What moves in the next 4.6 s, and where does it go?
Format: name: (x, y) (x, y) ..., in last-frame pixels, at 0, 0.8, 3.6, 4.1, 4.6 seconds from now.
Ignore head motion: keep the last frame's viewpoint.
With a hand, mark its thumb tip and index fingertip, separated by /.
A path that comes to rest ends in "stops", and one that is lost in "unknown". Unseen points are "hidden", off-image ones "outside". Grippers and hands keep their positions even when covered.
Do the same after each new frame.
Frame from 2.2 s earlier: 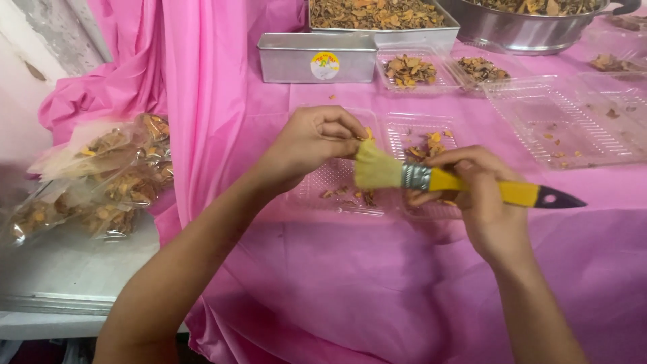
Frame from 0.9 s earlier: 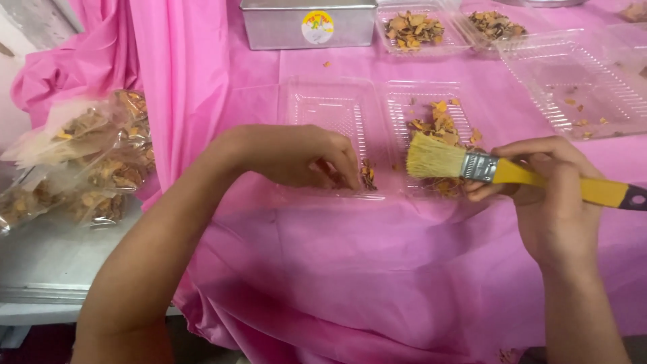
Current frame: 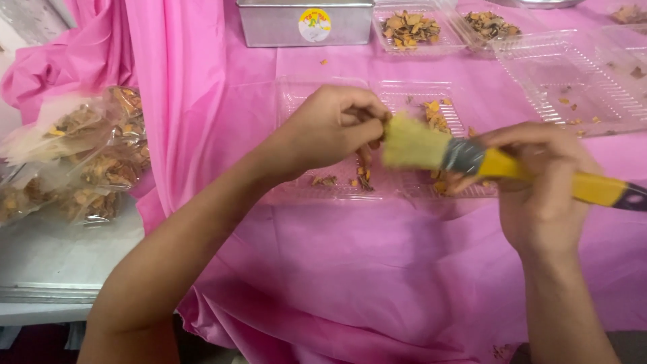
yellow-handled paintbrush: (511, 167) (622, 179) (526, 146) stops
left hand: (380, 130)/(390, 137) (441, 231)/(434, 239) (307, 3)/(301, 15) outside (272, 148)/(291, 72)
right hand: (537, 146)/(496, 147) (634, 184)/(596, 195) unknown

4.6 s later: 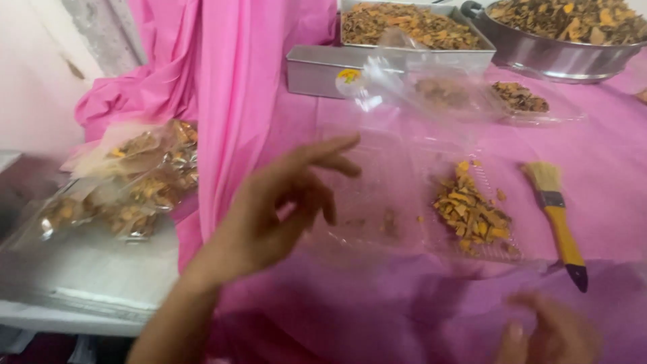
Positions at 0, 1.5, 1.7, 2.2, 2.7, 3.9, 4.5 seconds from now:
clear zip bag: (420, 86) (446, 287) (450, 288) (462, 303) (445, 305) (434, 235) (481, 238)
left hand: (313, 201)/(346, 143) (380, 317)/(392, 261) (384, 319)/(394, 266) (396, 326)/(408, 276) (368, 312)/(406, 278) (336, 256)/(319, 227) (349, 271)/(380, 244)
right hand: (524, 304)/(552, 273) (485, 247)/(520, 218) (492, 250)/(525, 224) (504, 254)/(532, 247) (496, 289)/(492, 271) (523, 258)/(517, 261) (568, 270)/(560, 262)

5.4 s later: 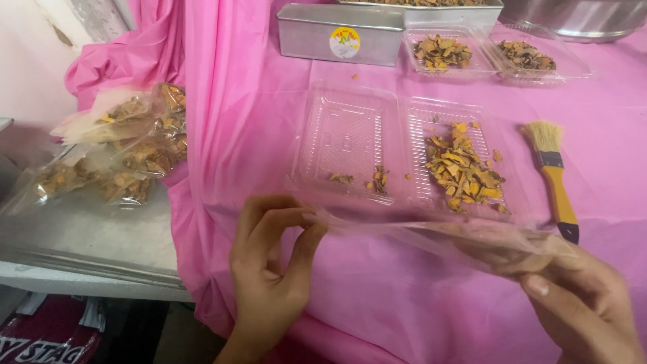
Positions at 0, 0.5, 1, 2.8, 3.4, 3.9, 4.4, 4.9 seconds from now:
clear zip bag: (440, 238) (426, 266) (438, 287) (441, 142) (365, 96) (387, 101) (432, 87) (451, 87)
bunch of dried orange slices: (462, 169) (462, 169) (462, 169) hidden (454, 166) (466, 160) (491, 97) (462, 182)
left hand: (317, 226)/(319, 226) (317, 228)/(313, 230) (331, 234)/(358, 248) (457, 225)/(455, 145) (415, 151)/(429, 92) (435, 159)/(441, 95) (492, 147)/(495, 61) (504, 143)/(509, 37)
right hand: (533, 284)/(505, 278) (496, 312)/(500, 327) (535, 336)/(499, 339) (606, 170)/(550, 182) (453, 196)/(430, 143) (484, 150)/(461, 134) (506, 83)/(502, 90) (545, 47)/(541, 26)

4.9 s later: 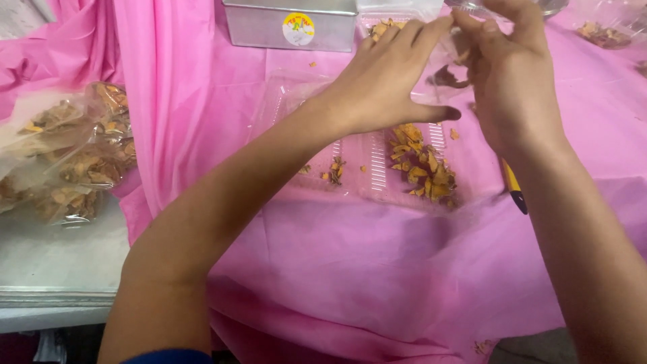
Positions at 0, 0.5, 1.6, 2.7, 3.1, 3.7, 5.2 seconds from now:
clear zip bag: (404, 71) (360, 79) (370, 109) (347, 82) (351, 85) (359, 91) (364, 98)
bunch of dried orange slices: (423, 164) (425, 178) (458, 58) (396, 41) hidden hidden hidden
left hand: (457, 123)/(454, 18) (403, 109)/(408, 27) (427, 143)/(433, 51) (414, 99)/(393, 3) unknown
right hand: (487, 28)/(482, 6) (390, 120)/(386, 106) outside/(476, 53) outside (444, 164)/(430, 144) (412, 179)/(391, 141) (405, 101)/(401, 94)

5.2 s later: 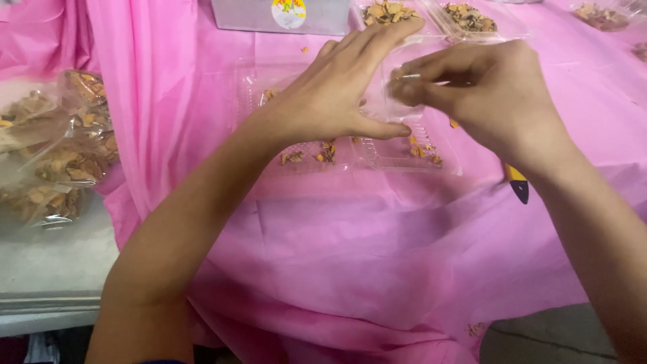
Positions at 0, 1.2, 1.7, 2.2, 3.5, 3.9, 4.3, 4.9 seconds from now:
clear zip bag: (364, 86) (340, 100) (361, 101) (396, 100) (432, 112) (466, 100) (458, 103) (447, 135)
bunch of dried orange slices: hidden (321, 133) (343, 142) (391, 115) (421, 116) (466, 100) (458, 112) (433, 169)
left hand: (404, 134)/(419, 25) outside outside/(449, 0) outside/(445, 2) (480, 61)/(499, 20) (440, 116)/(443, 95) (442, 129)/(444, 92) (483, 46)/(475, 60)
right hand: (408, 89)/(403, 82) (467, 101)/(447, 90) (585, 50)/(579, 32) (391, 184)/(380, 140) (431, 144)/(429, 104) (475, 118)/(466, 109) (522, 75)/(498, 56) (503, 59)/(511, 77)

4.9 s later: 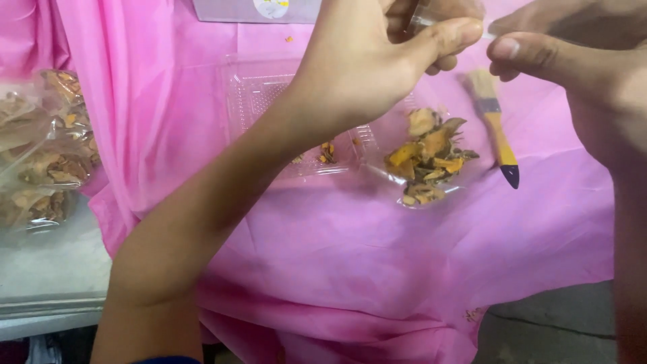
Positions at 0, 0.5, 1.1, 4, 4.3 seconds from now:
clear plastic clamshell container: (339, 126) (339, 126) (339, 126) (349, 117) (393, 111)
clear zip bag: (440, 121) (440, 132) (456, 172) hidden hidden
bunch of dried orange slices: (427, 157) (425, 170) (445, 214) hidden hidden
left hand: (473, 24)/(466, 40) (491, 59)/(475, 62) (463, 46)/(472, 69) (1, 104)/(60, 137) (7, 4)/outside
right hand: (497, 38)/(505, 58) (494, 46)/(522, 74) (542, 52)/(545, 83) (402, 189)/(396, 162) (440, 188)/(442, 162)

